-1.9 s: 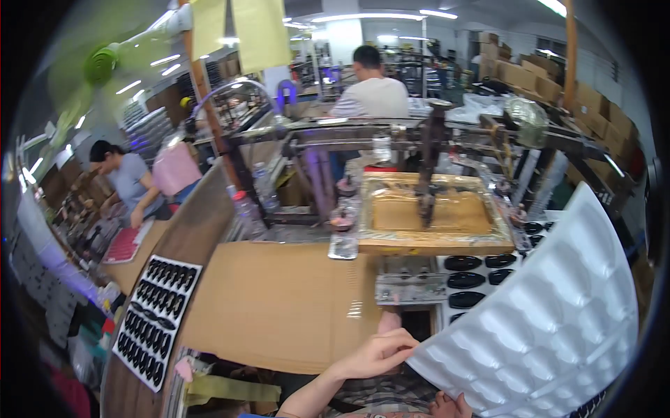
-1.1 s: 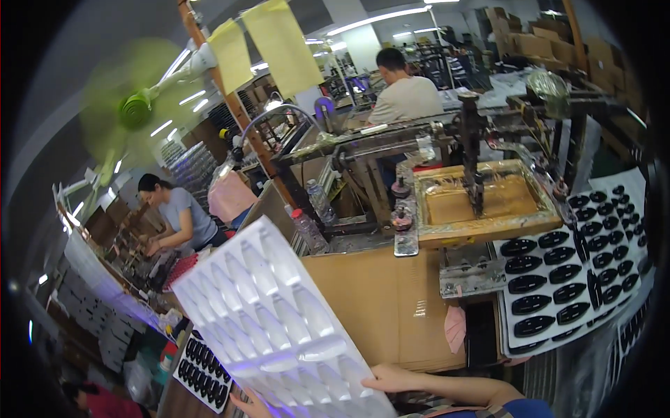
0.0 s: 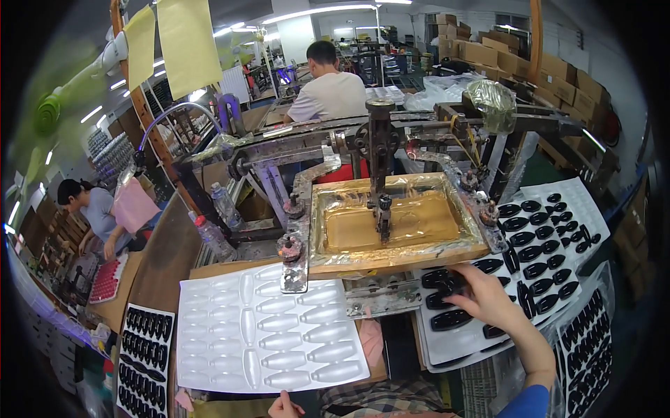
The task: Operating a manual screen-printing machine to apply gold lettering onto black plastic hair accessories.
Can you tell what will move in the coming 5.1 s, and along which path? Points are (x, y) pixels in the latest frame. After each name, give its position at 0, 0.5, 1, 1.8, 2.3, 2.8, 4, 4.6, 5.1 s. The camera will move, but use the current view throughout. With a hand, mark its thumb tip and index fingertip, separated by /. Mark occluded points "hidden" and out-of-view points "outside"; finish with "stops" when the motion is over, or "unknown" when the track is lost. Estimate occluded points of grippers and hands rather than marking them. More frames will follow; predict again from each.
black oval plastic piece: (452, 282) hidden hidden hidden hidden (306, 251) hidden hidden hidden
black oval plastic piece: (451, 320) (451, 320) (451, 320) (485, 297) hidden hidden hidden hidden hidden
black oval plastic piece: (440, 301) (440, 301) (440, 301) (440, 301) (440, 301) (440, 301) (443, 300) (445, 301) (470, 287)
left hand: (285, 390)/(299, 402) (310, 294)/(312, 298) (327, 291)/(318, 282) (319, 295)/(316, 289) (333, 248)/(333, 239) (291, 239)/(296, 239) (307, 274)/(295, 267) (301, 276)/(300, 278) (323, 270)/(318, 260)
right hand: (451, 302)/(456, 272) (386, 284)/(383, 270) (425, 291)/(422, 276) (477, 313)/(486, 288) (456, 277)/(458, 246) (386, 286)/(384, 263) (454, 313)/(459, 290) (453, 314)/(456, 291) (462, 309)/(466, 273)

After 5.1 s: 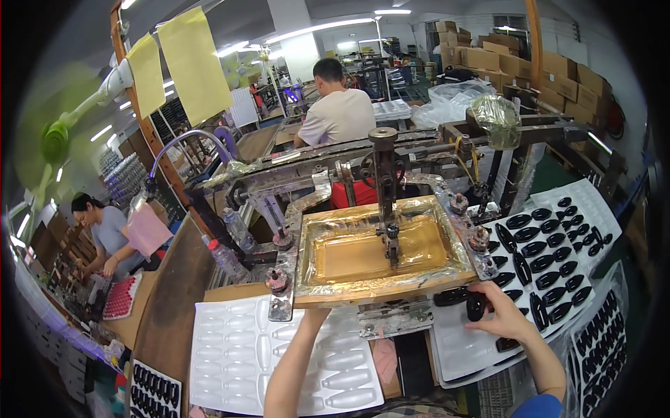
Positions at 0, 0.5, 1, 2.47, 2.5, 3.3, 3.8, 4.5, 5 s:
black oval plastic piece: (476, 305) hidden hidden hidden hidden (306, 306) (333, 321) stops
black oval plastic piece: (450, 297) hidden hidden (473, 287) (474, 288) hidden hidden hidden hidden
left hand: (332, 292)/(327, 283) (314, 258)/(312, 250) (306, 302)/(304, 298) (316, 296)/(313, 292) (325, 293)/(322, 287) (293, 304)/(294, 298) (315, 327)/(313, 323) (336, 300)/(334, 291) (341, 262)/(344, 254)
right hand: (470, 326)/(473, 291) (430, 306)/(432, 271) (392, 313)/(393, 284) (467, 299)/(478, 274) (467, 300)/(476, 274) (388, 310)/(391, 285) (448, 293)/(448, 281) (464, 290)/(466, 272) (430, 296)/(430, 274)

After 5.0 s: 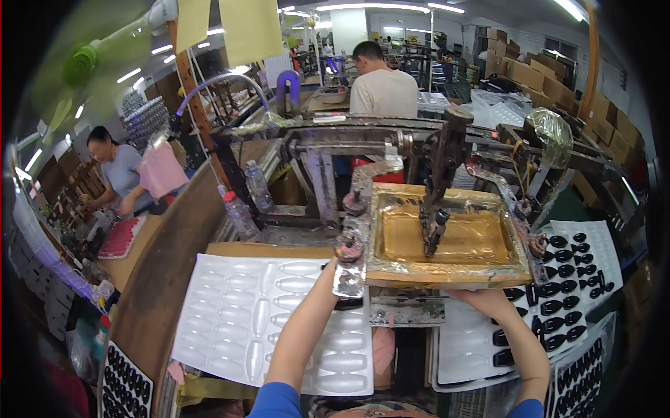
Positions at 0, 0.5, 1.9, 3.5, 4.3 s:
black oval plastic piece: hidden (329, 317) (344, 320) stops
left hand: (370, 239)/(374, 232) (305, 305)/(307, 304) (356, 243)/(361, 235) (330, 292)/(326, 293) (297, 287)/(287, 275)
right hand: (450, 293)/(453, 270) (419, 298)/(428, 286) (461, 295)/(466, 262) (465, 256)/(467, 238) (425, 283)/(409, 276)

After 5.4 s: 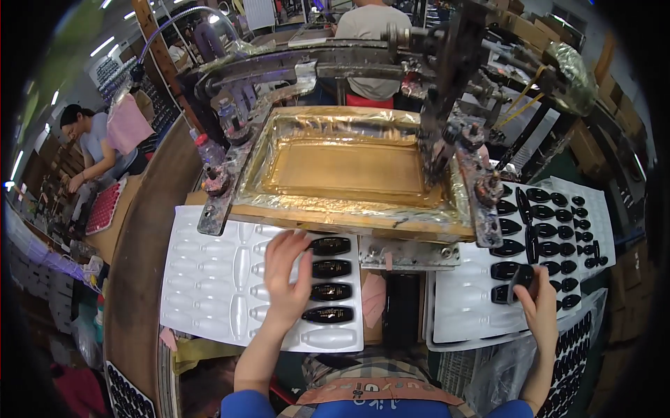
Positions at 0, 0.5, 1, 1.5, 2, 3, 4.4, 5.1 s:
black oval plastic piece: hidden hidden (300, 316) (329, 337) stops
black oval plastic piece: (520, 282) hidden hidden hidden hidden (274, 206) (267, 211) (267, 211)
black oval plastic piece: (501, 295) (501, 295) (501, 295) (501, 295) (515, 282) hidden hidden (261, 226)
left hand: (307, 255)/(307, 241) (329, 181)/(333, 172) (270, 303)/(271, 301) (306, 332)/(303, 335) (290, 295)/(289, 290) (251, 203)/(250, 195) (324, 169)/(327, 158) (254, 217)/(256, 221)
right hand: (517, 290)/(531, 274) (442, 239)/(444, 214) (410, 250)/(425, 234) (494, 292)/(500, 274) (514, 294)/(525, 272) (413, 251)/(418, 229) (412, 242)/(416, 215) (505, 265)/(512, 239)

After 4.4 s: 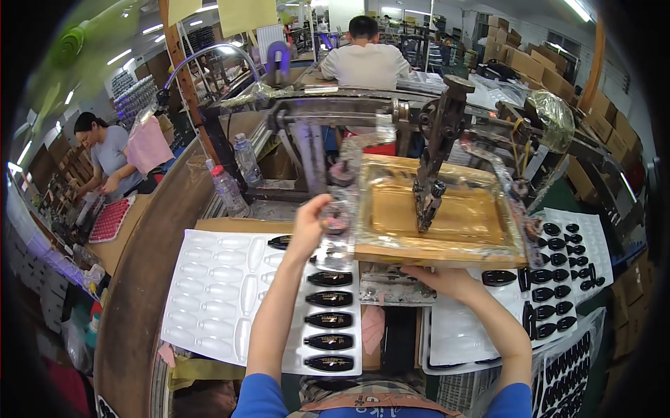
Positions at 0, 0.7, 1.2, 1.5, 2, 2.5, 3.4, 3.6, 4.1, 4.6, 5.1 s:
black oval plastic piece: hidden hidden hidden hidden (297, 250) (282, 275) (274, 275) stops
black oval plastic piece: (498, 278) (493, 278) (510, 272) (477, 272) hidden hidden hidden (323, 236) (277, 297) (271, 293) (271, 293)
left hand: (333, 208)/(336, 198) (263, 248)/(264, 252) (284, 247)/(281, 233) (340, 228)/(337, 214) (275, 237)/(277, 239) (263, 262)/(259, 275) (341, 216)/(342, 209) (305, 221)/(308, 221) (256, 285)/(257, 292) (324, 251)/(318, 237) (337, 208)/(341, 202)
right hand: (408, 273)/(413, 249) (497, 293)/(503, 269) (506, 289)/(515, 263) (468, 283)/(480, 251) (394, 276)/(402, 246) (487, 263)/(491, 253) (433, 274)/(436, 244) (403, 276)/(409, 243) (487, 252)/(488, 238) (488, 264)/(497, 237) (409, 271)/(415, 248)

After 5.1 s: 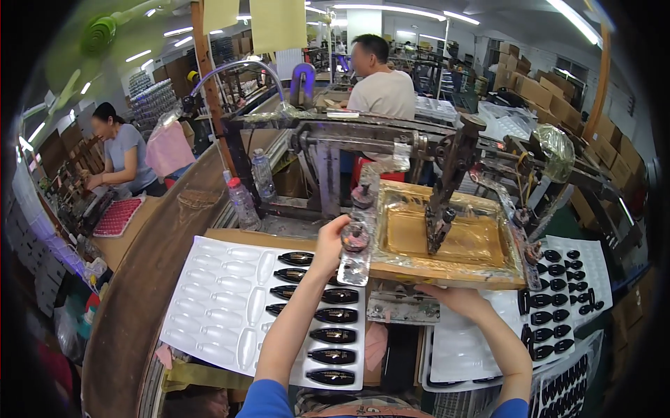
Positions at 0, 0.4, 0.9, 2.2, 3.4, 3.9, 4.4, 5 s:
black oval plastic piece: hidden hidden hidden hidden hidden (292, 309) (280, 333) (280, 337)
left hand: (356, 228)/(360, 222) (255, 303)/(258, 302) (263, 314)/(266, 318) (291, 376)/(281, 347) (362, 237)/(363, 229) (259, 301)/(262, 300) (263, 329)/(265, 333) (257, 321)/(254, 322)
right hand: (420, 290)/(426, 269) (415, 295)/(419, 277) (444, 301)/(455, 279) (495, 292)/(503, 274) (446, 293)/(452, 263) (411, 289)/(411, 273) (472, 297)/(481, 278) (516, 268)/(523, 256)

